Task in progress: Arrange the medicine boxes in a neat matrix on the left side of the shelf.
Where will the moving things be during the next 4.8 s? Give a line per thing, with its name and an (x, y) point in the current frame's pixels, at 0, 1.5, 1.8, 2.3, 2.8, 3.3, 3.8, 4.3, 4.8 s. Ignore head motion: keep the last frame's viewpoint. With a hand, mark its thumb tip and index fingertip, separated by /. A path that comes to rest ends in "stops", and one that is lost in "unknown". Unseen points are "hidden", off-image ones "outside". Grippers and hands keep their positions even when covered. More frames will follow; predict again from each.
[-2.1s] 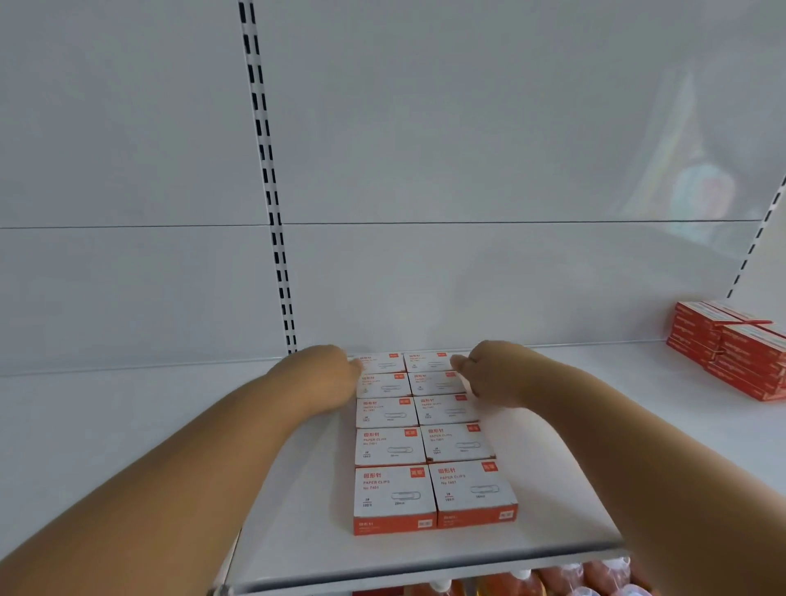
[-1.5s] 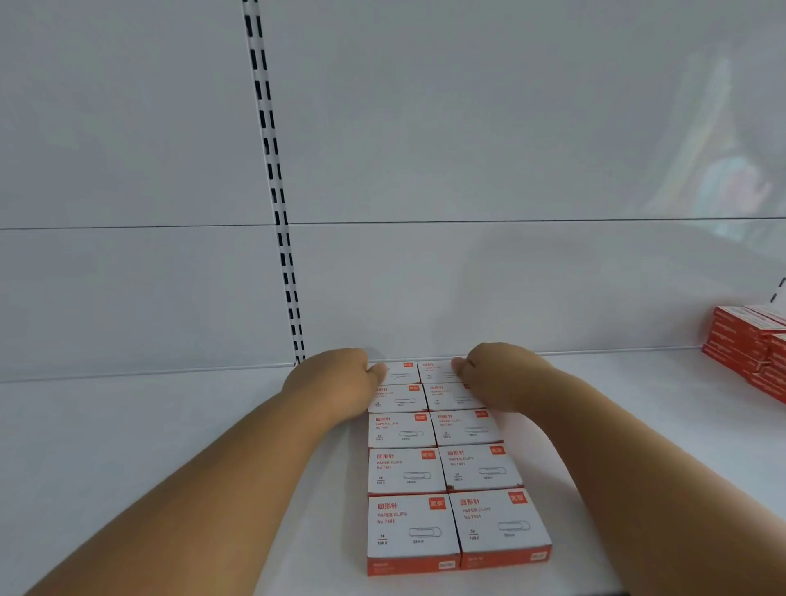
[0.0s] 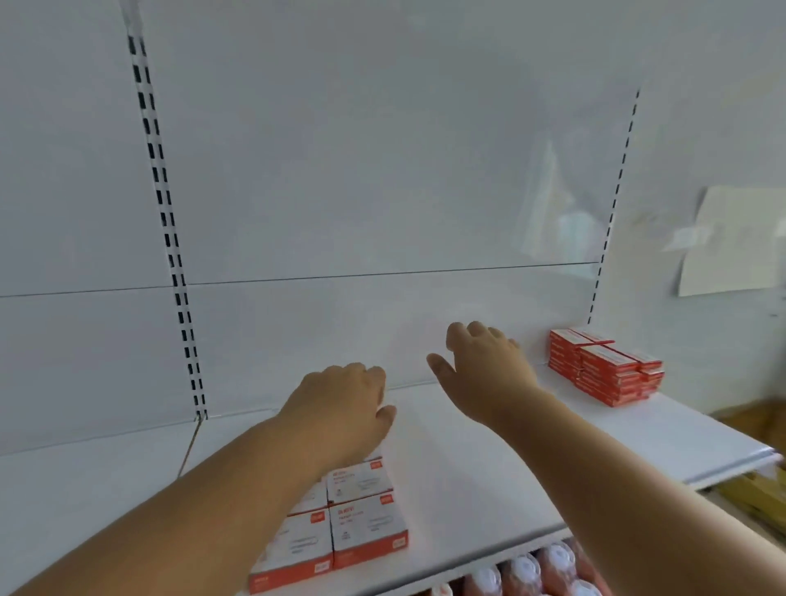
small red and white staple box: hidden (617, 360) (590, 416) (541, 478) (550, 487) (522, 499) (566, 476) (551, 480) (541, 481)
small red and white staple box: hidden (664, 349) (633, 387) (591, 440) (596, 456) (593, 454) (603, 453) (588, 464) (587, 466)
left hand: (398, 398)/(380, 395) (597, 369)/(588, 358) (595, 443)/(565, 399) (529, 478)/(504, 407) (526, 493)/(547, 454) (486, 464)/(504, 435) (552, 485)/(539, 454) (541, 481)/(523, 448) (538, 484)/(517, 451)
right hand: (432, 349)/(450, 342) (660, 364)/(645, 346) (628, 425)/(609, 399) (594, 460)/(573, 412) (603, 456)/(588, 442) (601, 453)/(585, 443) (612, 446)/(593, 437) (591, 462)/(578, 453) (593, 471)/(584, 462)

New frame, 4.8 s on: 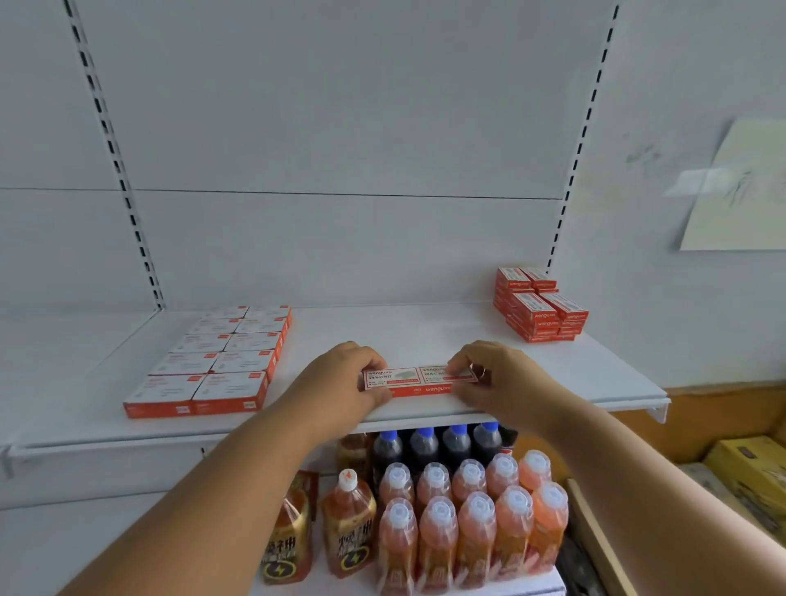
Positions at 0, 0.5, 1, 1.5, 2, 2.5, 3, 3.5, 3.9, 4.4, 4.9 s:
small red and white staple box: hidden hidden (549, 300) (546, 300) (488, 302) (391, 352) (397, 358) stops
small red and white staple box: hidden hidden (567, 300) (575, 292) (534, 298) (438, 354) (435, 355) (433, 355) (437, 355) stops
small red and white staple box: hidden hidden hidden hidden hidden hidden hidden hidden hidden (546, 309) (543, 267)
small red and white staple box: hidden hidden hidden hidden hidden hidden hidden hidden hidden (563, 308) (578, 266)
left hand: (392, 384)/(389, 358) (402, 370)/(385, 331) (543, 323)/(531, 317) (527, 306)/(528, 317) (459, 299)/(476, 289) (360, 340)/(374, 343) (374, 347)/(384, 344) (378, 346)/(380, 339) (449, 326)/(455, 319) (545, 304)/(516, 318) (512, 278)/(512, 268)
right hand: (452, 383)/(448, 375) (471, 349)/(470, 350) (568, 309)/(568, 303) (589, 297)/(582, 286) (547, 302)/(542, 286) (460, 344)/(443, 336) (443, 348)/(435, 342) (441, 347)/(432, 341) (502, 316)/(496, 311) (567, 313)/(576, 325) (579, 284)/(572, 273)

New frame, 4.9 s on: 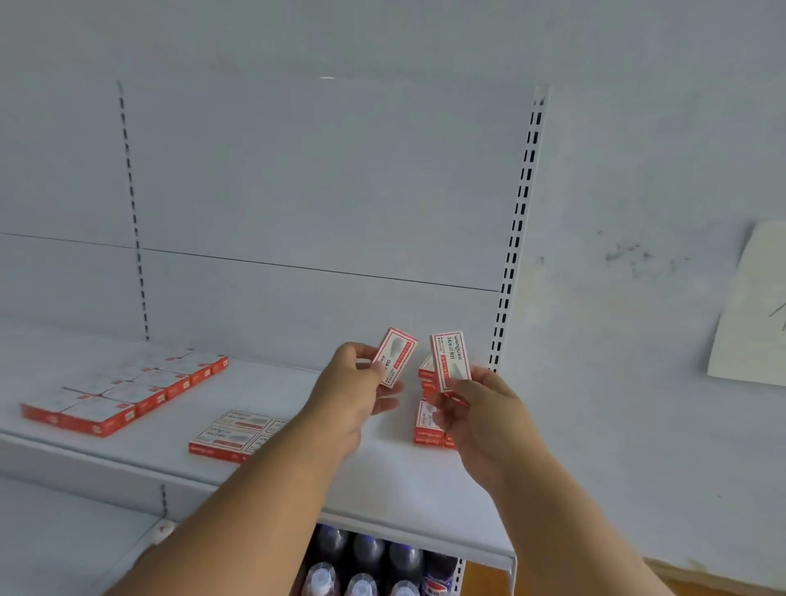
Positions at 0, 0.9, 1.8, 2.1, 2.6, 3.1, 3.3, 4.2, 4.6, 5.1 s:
small red and white staple box: (393, 356) (255, 395) (265, 404) stops
small red and white staple box: (451, 362) (315, 409) stops
small red and white staple box: hidden hidden hidden hidden (427, 415) (377, 338) (312, 348) (282, 390) stops
small red and white staple box: hidden hidden hidden hidden (465, 416) (424, 342) (370, 345) (318, 400) stops
left hand: (376, 363)/(380, 353) (238, 386)/(243, 397) (273, 376)/(287, 366) (360, 391)/(372, 390) (421, 410)/(405, 419) (360, 339)/(369, 329) (298, 340)/(314, 334) (272, 383)/(290, 385) (272, 385)/(288, 385) (337, 376)/(350, 378)
right hand: (448, 384)/(443, 370) (335, 405)/(326, 405) (329, 387)/(344, 394) (422, 397)/(415, 397) (474, 425)/(479, 419) (424, 359)/(424, 348) (377, 349)/(374, 340) (335, 395)/(329, 395) (327, 393)/(331, 390) (394, 387)/(389, 386)

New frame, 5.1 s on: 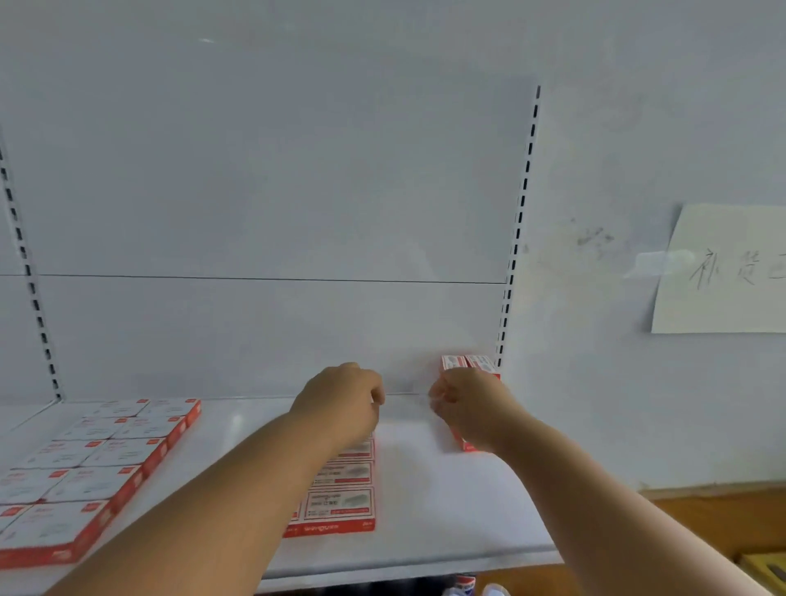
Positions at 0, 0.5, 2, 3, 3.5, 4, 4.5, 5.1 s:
small red and white staple box: (471, 428) (473, 429) (290, 397) (309, 415) stops
small red and white staple box: (499, 429) (501, 428) (360, 383) (343, 413) (351, 414) stops
small red and white staple box: (454, 362) (454, 362) (454, 362) (454, 362) (454, 362) (454, 362) (445, 354) (348, 373)
small red and white staple box: (481, 362) (481, 362) (481, 362) (481, 362) (481, 362) (479, 363) (479, 359) (416, 372)
left hand: (372, 400)/(384, 399) (496, 433)/(464, 424) (270, 387)/(272, 375) (282, 400)/(289, 399) (303, 387)/(304, 377) (433, 364)/(434, 367) (433, 355)/(434, 361) (326, 372)/(328, 364)
right hand: (437, 400)/(430, 399) (502, 426)/(502, 423) (368, 384)/(380, 364) (354, 404)/(358, 416) (372, 385)/(375, 396) (479, 354)/(482, 350) (495, 369)/(494, 370) (429, 375)/(421, 361)

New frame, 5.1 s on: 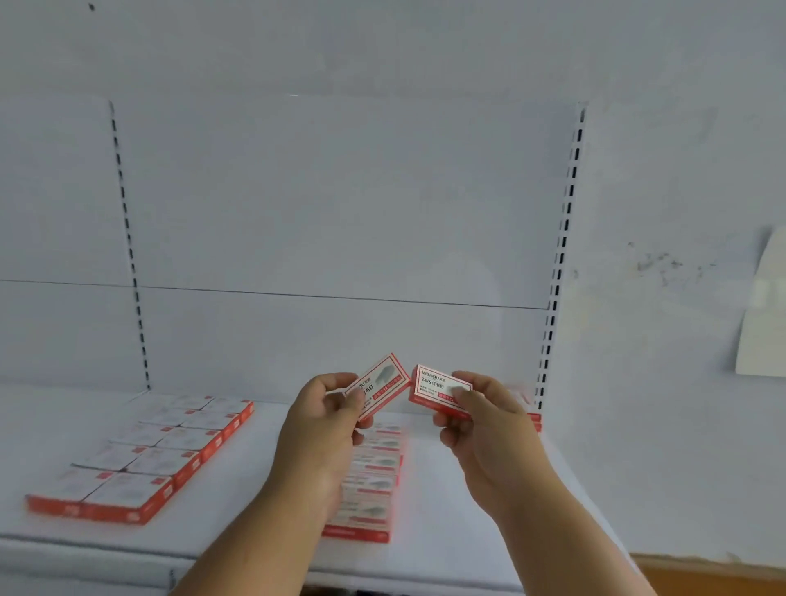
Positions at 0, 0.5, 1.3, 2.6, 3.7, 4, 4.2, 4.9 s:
small red and white staple box: (375, 386) (286, 462) (297, 488) stops
small red and white staple box: (442, 391) (360, 468) (355, 493) hidden (362, 500) stops
small red and white staple box: hidden (489, 399) (489, 399) (489, 399) (498, 389) (465, 367) (407, 378) (314, 458)
small red and white staple box: hidden (516, 402) (516, 402) (516, 402) (530, 397) (541, 382) (503, 399) (362, 463)
left hand: (355, 383)/(356, 376) (261, 440)/(273, 434) (293, 497)/(296, 461) (462, 431)/(468, 423) (473, 398)/(491, 399) (437, 376)/(445, 371) (376, 368)/(380, 358) (293, 435)/(300, 435)
right hand: (453, 394)/(446, 380) (374, 459)/(374, 445) (356, 487)/(389, 481) (503, 425)/(507, 414) (539, 408)/(547, 419) (550, 370)/(542, 370) (494, 392)/(501, 374) (366, 451)/(371, 455)

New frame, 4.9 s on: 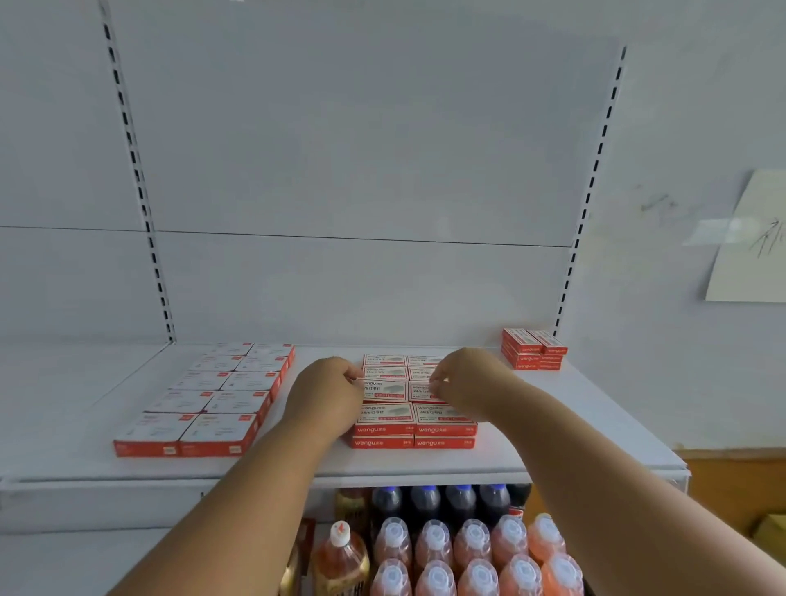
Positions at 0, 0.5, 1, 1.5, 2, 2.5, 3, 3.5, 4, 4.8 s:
small red and white staple box: (522, 339) (522, 339) (523, 339) (524, 339) (515, 315) (466, 288) (378, 348) (389, 376) (393, 375) (401, 374)
small red and white staple box: (549, 340) (549, 340) (555, 338) (560, 337) (575, 321) (541, 308) (450, 361) (431, 377) (448, 378) (448, 378)
left hand: (360, 371)/(362, 371) (365, 374)/(362, 374) (484, 345)/(484, 342) (527, 327)/(509, 357) (513, 318)/(515, 331) (479, 302)/(482, 294) (366, 335)/(368, 332) (377, 368)/(355, 382) (448, 345)/(434, 347) (543, 365)/(511, 338)
right hand: (434, 379)/(433, 383) (437, 385)/(439, 391) (523, 351)/(523, 345) (552, 337)/(560, 335) (568, 335)/(557, 335) (536, 313)/(527, 310) (455, 354)/(455, 353) (440, 372)/(438, 376) (502, 345)/(500, 348) (551, 366)/(540, 327)

